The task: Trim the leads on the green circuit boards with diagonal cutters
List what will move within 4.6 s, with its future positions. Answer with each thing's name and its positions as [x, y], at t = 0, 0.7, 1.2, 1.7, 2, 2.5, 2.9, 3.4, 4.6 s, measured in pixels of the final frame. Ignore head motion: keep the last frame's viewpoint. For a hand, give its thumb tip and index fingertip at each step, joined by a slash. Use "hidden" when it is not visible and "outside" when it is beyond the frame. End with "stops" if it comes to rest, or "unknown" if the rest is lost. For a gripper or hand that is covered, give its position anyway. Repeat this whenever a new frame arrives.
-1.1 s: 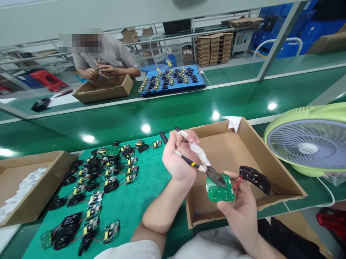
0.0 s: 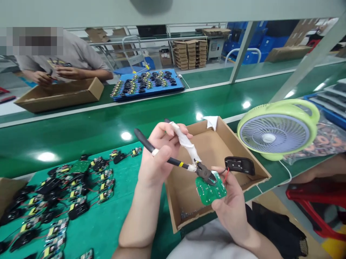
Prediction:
diagonal cutters with white-taped handles: [196, 166] [203, 164] [237, 161] [234, 164] [231, 166] [209, 171] [206, 172] [213, 167] [194, 178]
green circuit board with wired black housing: [211, 188] [217, 185] [245, 173] [247, 176] [247, 181] [230, 183] [227, 187] [231, 183] [231, 184]
left hand: [172, 145]/[173, 136] [177, 156]/[176, 124] [218, 180]/[201, 131] [218, 194]/[195, 131] [192, 171]/[190, 144] [195, 192]/[190, 169] [189, 202]/[195, 165] [194, 186]/[199, 157] [175, 181]/[179, 179]
right hand: [209, 201]/[211, 170] [220, 190]/[214, 167] [263, 170]/[239, 163] [263, 172]/[238, 162] [260, 176]/[237, 167] [244, 181]/[223, 173] [243, 188]/[218, 168] [243, 185]/[227, 168] [240, 195]/[228, 170]

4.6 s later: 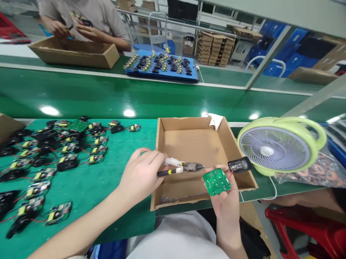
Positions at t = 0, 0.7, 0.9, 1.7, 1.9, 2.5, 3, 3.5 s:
diagonal cutters with white-taped handles: [183, 167] [184, 143] [176, 144] [204, 149] [212, 149] [209, 149] [224, 159] [223, 158]
green circuit board with wired black housing: [217, 182] [213, 187] [207, 188] [220, 195] [220, 199] [213, 196] [221, 205] [221, 205]
left hand: [164, 164]/[168, 164] [173, 144]/[202, 165] [172, 147]/[195, 162] [154, 147]/[188, 148] [151, 147]/[187, 146] [130, 171]/[195, 148] outside/[198, 149] outside/[223, 170]
right hand: [222, 193]/[218, 169] [202, 178]/[205, 182] [192, 183]/[198, 174] [213, 183]/[209, 181] [218, 183]/[215, 182] [222, 183]/[216, 189] [233, 194]/[226, 204] [234, 196]/[226, 203]

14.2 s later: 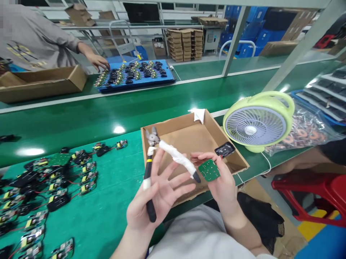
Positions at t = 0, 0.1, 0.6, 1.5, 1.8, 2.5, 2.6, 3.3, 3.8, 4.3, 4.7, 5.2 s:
diagonal cutters with white-taped handles: [155, 143] [149, 142] [179, 148] [175, 154] [168, 155] [152, 159] [145, 159] [143, 158] [163, 171] [161, 185] [163, 185] [164, 192]
left hand: [158, 178]/[161, 146] [157, 177]/[157, 145] [166, 165]/[187, 153] [172, 170]/[189, 156] [166, 172]/[178, 155] [159, 176]/[158, 159] [154, 173]/[154, 155] [161, 169]/[155, 153] [179, 174]/[170, 166] [163, 182]/[168, 177] [160, 185]/[167, 170] [162, 185]/[168, 185]
right hand: [218, 155]/[200, 160] [216, 154]/[199, 159] [200, 159]/[191, 156] [208, 171]/[193, 166] [223, 152]/[207, 158] [222, 151]/[210, 153] [222, 151]/[211, 153] [221, 151]/[212, 154] [220, 151]/[207, 155] [225, 151]/[208, 151] [220, 153]/[203, 155] [220, 154]/[202, 155]

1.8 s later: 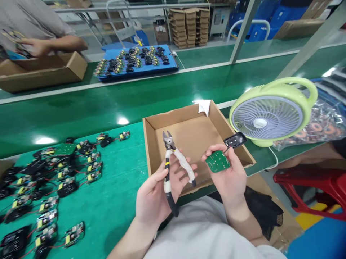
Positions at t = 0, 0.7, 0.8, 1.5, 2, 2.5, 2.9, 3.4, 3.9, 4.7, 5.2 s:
diagonal cutters with white-taped handles: [171, 147] [154, 152] [147, 151] [145, 150] [166, 164] [164, 178] [166, 177] [167, 184] [170, 182] [176, 179] [176, 173]
green circuit board with wired black housing: [217, 161] [218, 160] [218, 161] [218, 161] [212, 163] [214, 162] [210, 165] [210, 167] stops
left hand: [169, 165]/[181, 148] [162, 169]/[160, 151] [157, 166]/[157, 147] [164, 162]/[158, 146] [183, 167]/[174, 158] [166, 174]/[171, 170] [163, 177]/[170, 162] [165, 178]/[171, 177] [167, 171]/[168, 172] [162, 172]/[164, 174] [164, 165]/[163, 169]
right hand: [230, 146]/[212, 151] [228, 145]/[216, 146] [229, 145]/[217, 147] [228, 145]/[219, 148] [227, 145]/[213, 149] [232, 145]/[214, 145] [228, 147]/[209, 149] [227, 148]/[208, 149] [226, 149]/[206, 152] [228, 152]/[210, 152] [225, 153]/[209, 152]

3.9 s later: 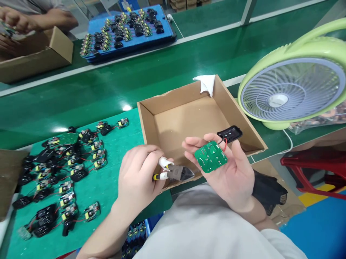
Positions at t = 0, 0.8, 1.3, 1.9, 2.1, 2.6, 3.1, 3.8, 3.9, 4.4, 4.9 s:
diagonal cutters with white-taped handles: [169, 171] [175, 167] [176, 162] [171, 161] [177, 158] [176, 164] [179, 161] [169, 163] [169, 163] [171, 163] [166, 166]
green circuit board with wired black housing: [210, 157] [211, 158] [211, 158] [210, 158] [211, 158] [209, 157] [207, 164] [208, 167] stops
left hand: [166, 159]/[166, 160] [159, 161]/[162, 163] [161, 154]/[162, 158] [155, 155]/[158, 153] [158, 157]/[160, 151] [159, 165]/[158, 171] [166, 161]/[161, 170] [154, 161]/[148, 164] [155, 161]/[147, 163] [155, 155]/[146, 161] [153, 158]/[144, 159]
right hand: [233, 135]/[208, 139] [236, 139]/[213, 139] [231, 139]/[212, 139] [229, 139]/[211, 139] [230, 139]/[211, 139] [231, 139]/[210, 137] [230, 146]/[205, 145] [209, 139]/[185, 147] [208, 139]/[183, 147] [202, 143]/[180, 150] [203, 141]/[181, 149]

